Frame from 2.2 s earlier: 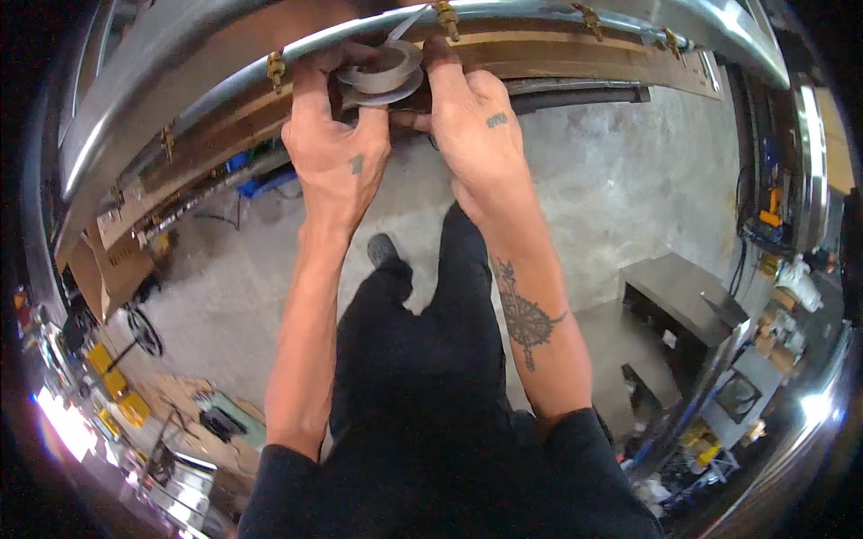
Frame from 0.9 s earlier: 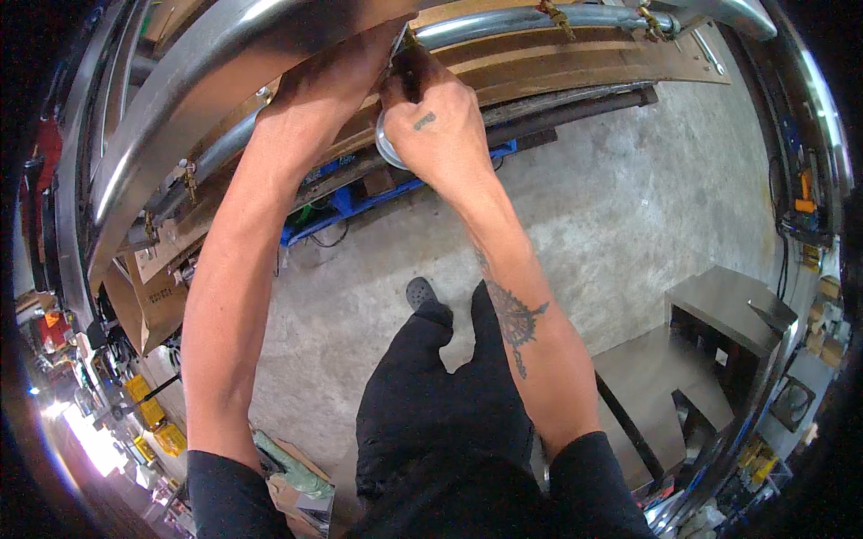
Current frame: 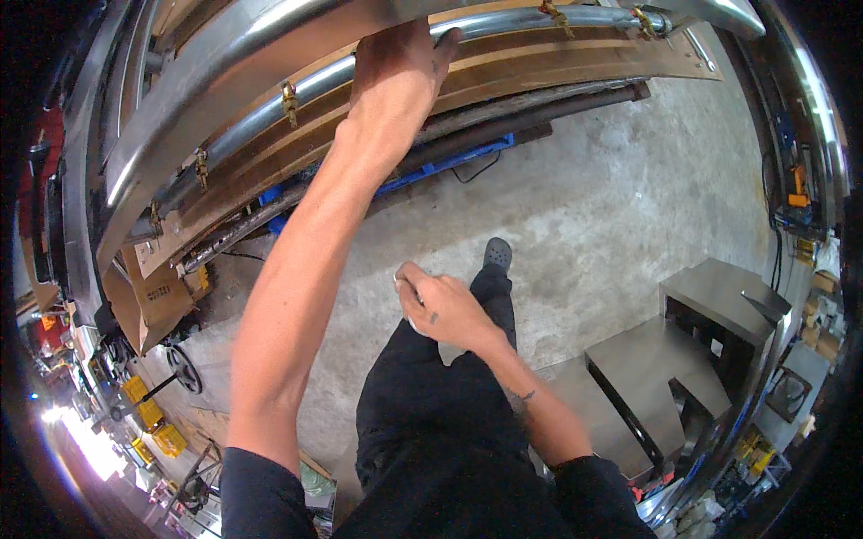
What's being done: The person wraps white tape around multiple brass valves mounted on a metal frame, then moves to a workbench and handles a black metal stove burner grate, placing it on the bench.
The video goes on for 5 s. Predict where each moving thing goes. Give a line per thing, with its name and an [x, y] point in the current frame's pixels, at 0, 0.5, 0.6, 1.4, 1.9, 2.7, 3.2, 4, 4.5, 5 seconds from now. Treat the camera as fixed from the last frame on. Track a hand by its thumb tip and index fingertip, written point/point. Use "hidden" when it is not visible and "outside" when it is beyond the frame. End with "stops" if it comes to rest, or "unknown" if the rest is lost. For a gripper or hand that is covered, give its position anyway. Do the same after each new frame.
roll of white thread seal tape: [405, 296] [451, 292] [478, 186] hidden hidden [516, 90] [488, 75] [474, 59] [485, 67] [531, 184]
left hand: [465, 29]/outside [397, 36]/[374, 37] [385, 40]/[359, 40] [384, 41]/[360, 22] [397, 27]/[380, 17] [395, 34]/[374, 35] [382, 37]/[368, 39] [395, 37]/[379, 38] [387, 45]/[382, 42] [501, 171]/[482, 148]
right hand: [402, 288]/[407, 284] [448, 264]/[451, 259] [478, 153]/[476, 132] [456, 25]/[452, 15] [460, 25]/[461, 25] [499, 55]/[488, 41] [471, 46]/[471, 32] [448, 34]/[452, 27] [472, 33]/[469, 18] [552, 119]/[543, 94]

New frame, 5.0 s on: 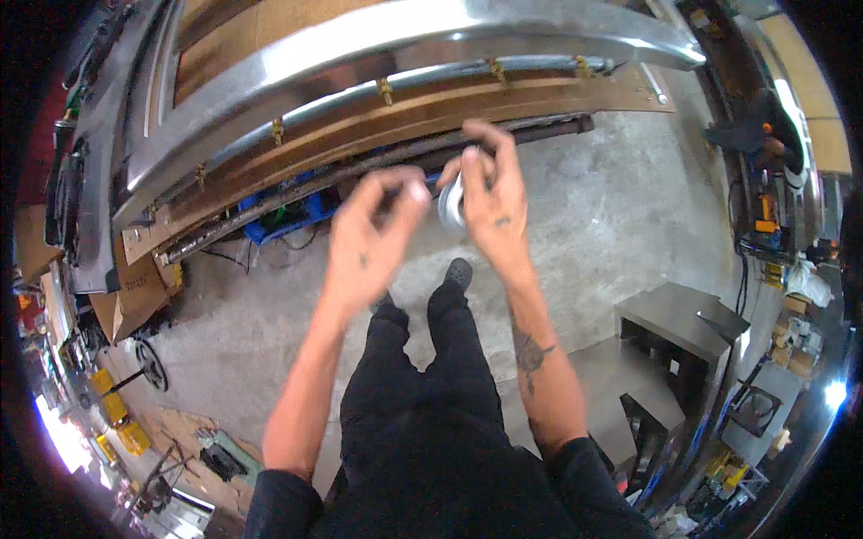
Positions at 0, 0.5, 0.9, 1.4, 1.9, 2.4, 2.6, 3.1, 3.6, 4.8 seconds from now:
roll of white thread seal tape: [453, 203] [397, 361] [361, 428] [440, 447] [585, 306] [614, 275] [606, 276] [554, 275] [510, 321] hidden
left hand: [425, 192]/[415, 175] [392, 376]/[381, 349] [358, 411]/[360, 374] [451, 407]/[472, 398] [590, 278]/[575, 266] [601, 255]/[587, 245] [578, 257]/[565, 246] [511, 268]/[506, 238] [441, 318]/[429, 305] [547, 228]/[550, 179]
right hand: [471, 153]/[470, 132] [450, 328]/[460, 259] [407, 419]/[424, 335] [542, 417]/[532, 314] [591, 338]/[638, 287] [609, 294]/[630, 268] [605, 296]/[622, 269] [554, 298]/[573, 266] [505, 332]/[500, 303] [559, 208]/[561, 187]

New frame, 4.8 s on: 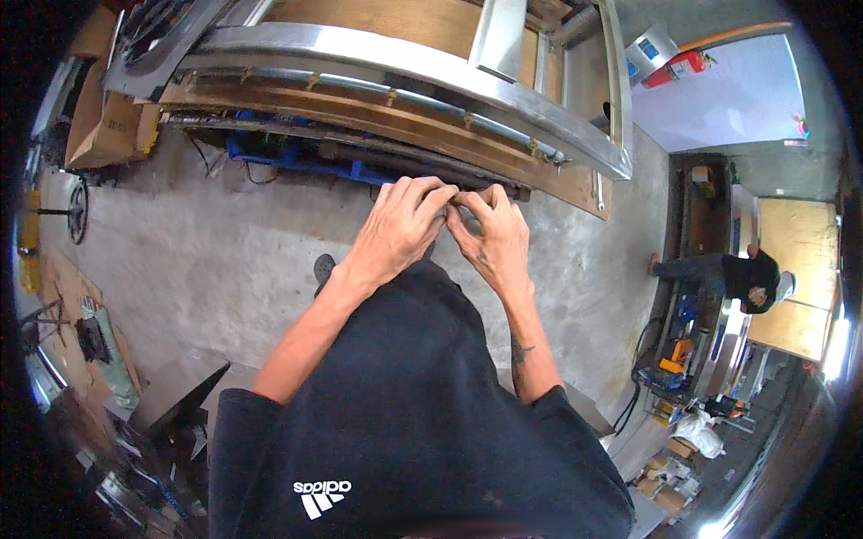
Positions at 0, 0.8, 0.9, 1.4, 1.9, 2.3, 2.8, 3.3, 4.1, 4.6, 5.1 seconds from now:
roll of white thread seal tape: hidden [488, 173] [482, 181] [492, 139] [488, 136] [484, 139] hidden hidden hidden hidden hidden
left hand: [438, 224]/[451, 189] [458, 163]/[459, 153] [449, 165]/[448, 151] [439, 119]/[448, 107] [426, 127]/[439, 115] [417, 147]/[438, 132] [429, 156]/[446, 135] [432, 141]/[433, 134] [436, 139]/[454, 125] [430, 136]/[437, 138] [451, 120]/[467, 113]
right hand: [452, 214]/[459, 201] [477, 166]/[481, 159] [469, 174]/[474, 166] [464, 135]/[476, 114] [464, 134]/[474, 111] [464, 142]/[473, 116] [456, 147]/[470, 116] [454, 149]/[468, 118] [450, 150]/[464, 131] [431, 156]/[448, 142] [427, 143]/[436, 129]

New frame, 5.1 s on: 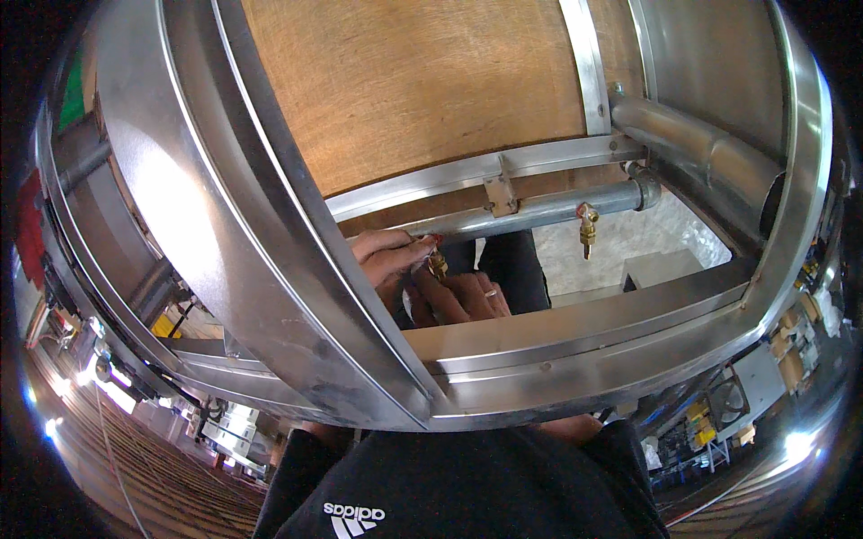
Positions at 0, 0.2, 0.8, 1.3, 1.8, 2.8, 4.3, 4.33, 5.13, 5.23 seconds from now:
roll of white thread seal tape: hidden hidden hidden hidden [492, 259] [476, 190] [484, 208] [483, 209] [483, 207] [501, 206]
left hand: [420, 264]/[436, 244] [410, 258]/[424, 245] [401, 285]/[420, 268] [408, 317]/[397, 299] [407, 278]/[374, 258] [380, 217]/[364, 198] [410, 203]/[404, 169] [408, 200]/[403, 166] [415, 213]/[399, 175] [414, 217]/[398, 179]
right hand: [411, 303]/[410, 276] [419, 298]/[417, 276] [428, 325]/[422, 295] [494, 309]/[490, 281] [473, 249]/[465, 238] [440, 203]/[444, 167] [441, 233]/[437, 195] [442, 235]/[438, 196] [483, 243]/[463, 199] [496, 236]/[469, 200]

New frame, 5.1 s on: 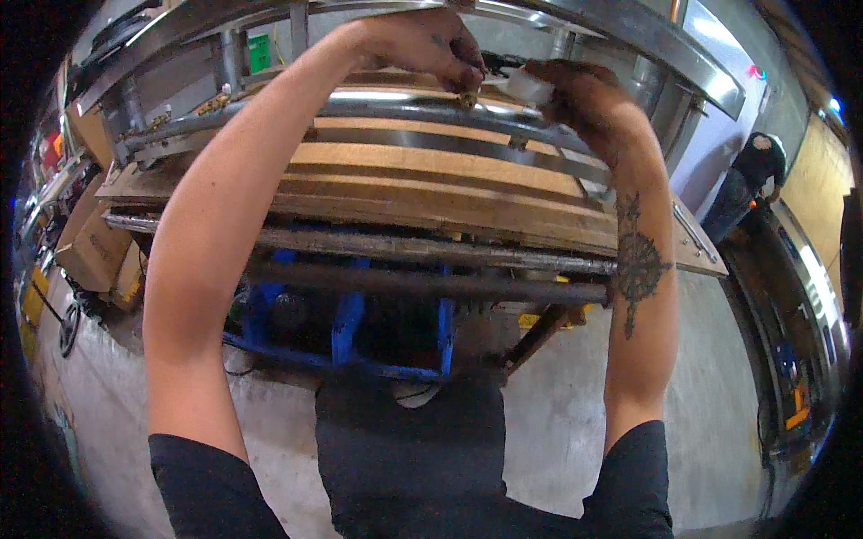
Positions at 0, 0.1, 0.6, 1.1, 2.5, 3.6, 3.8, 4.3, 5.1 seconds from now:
roll of white thread seal tape: [529, 89] [541, 85] [537, 91] [500, 75] hidden [413, 78] [421, 74] [415, 64] [474, 66]
left hand: [479, 86]/[474, 83] [479, 83]/[474, 80] [487, 85]/[483, 82] [471, 89]/[482, 76] [452, 36]/[469, 26] [396, 71]/[401, 38] [405, 76]/[402, 48] [414, 84]/[412, 60] [439, 86]/[441, 63]
right hand: [534, 64]/[521, 64] [542, 64]/[525, 60] [560, 70]/[544, 57] [519, 90]/[512, 78] [411, 76]/[434, 67] [403, 64]/[410, 52] [434, 54]/[428, 54] [418, 63]/[434, 59] [457, 70]/[460, 77]

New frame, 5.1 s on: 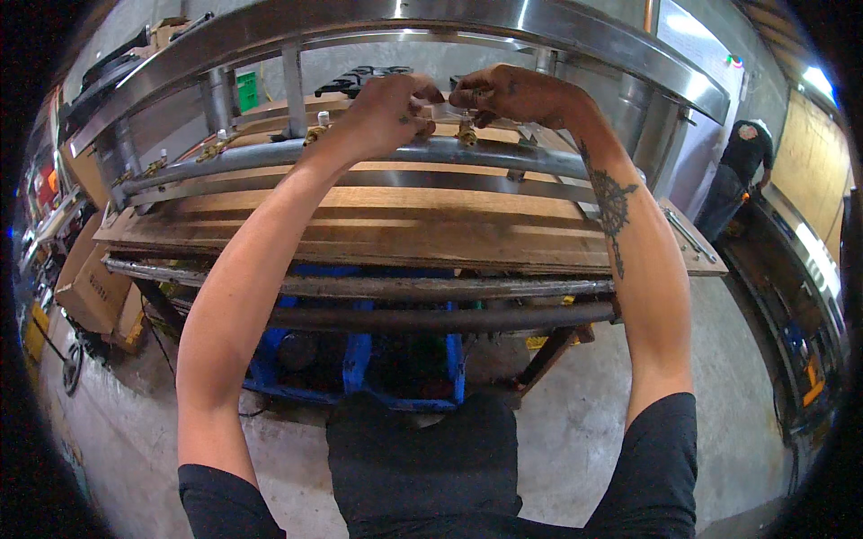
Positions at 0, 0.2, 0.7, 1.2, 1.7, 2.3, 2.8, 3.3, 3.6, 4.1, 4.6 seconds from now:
roll of white thread seal tape: [465, 98] [474, 101] [483, 106] [498, 106] [504, 92] [431, 90] [416, 113] [439, 94] [439, 98] [427, 106] [420, 109]
left hand: [433, 122]/[433, 98] [441, 122]/[444, 101] [468, 98]/[473, 102] [484, 117]/[492, 104] [483, 115]/[484, 96] [424, 104]/[432, 77] [412, 123]/[409, 94] [449, 98]/[425, 95] [451, 105]/[426, 100] [430, 116]/[417, 109] [416, 111]/[416, 110]
right hand: [450, 105]/[452, 111] [460, 104]/[466, 106] [479, 104]/[506, 98] [485, 98]/[525, 104] [515, 100]/[522, 76] [475, 113]/[463, 88] [430, 100]/[430, 96] [482, 99]/[460, 85] [489, 113]/[474, 102] [486, 120]/[475, 111] [464, 101]/[445, 95]

